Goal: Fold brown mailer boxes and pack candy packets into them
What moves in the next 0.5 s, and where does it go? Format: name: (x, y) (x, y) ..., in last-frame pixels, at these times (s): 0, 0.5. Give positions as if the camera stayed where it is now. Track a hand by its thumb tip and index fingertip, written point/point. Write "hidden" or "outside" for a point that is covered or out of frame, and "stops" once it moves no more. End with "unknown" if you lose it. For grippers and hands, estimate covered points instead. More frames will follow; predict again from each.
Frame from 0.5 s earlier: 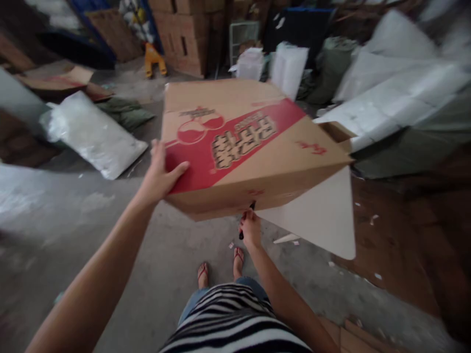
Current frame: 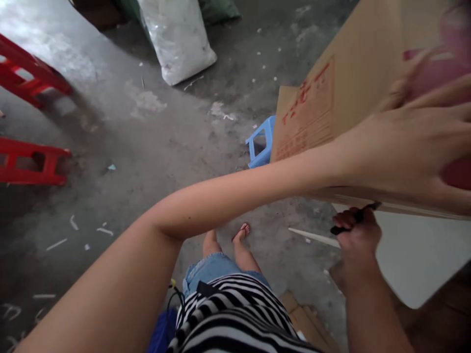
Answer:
large cardboard carton with red print: (372, 103) (397, 157)
left hand: outside/(468, 163) outside/(388, 258)

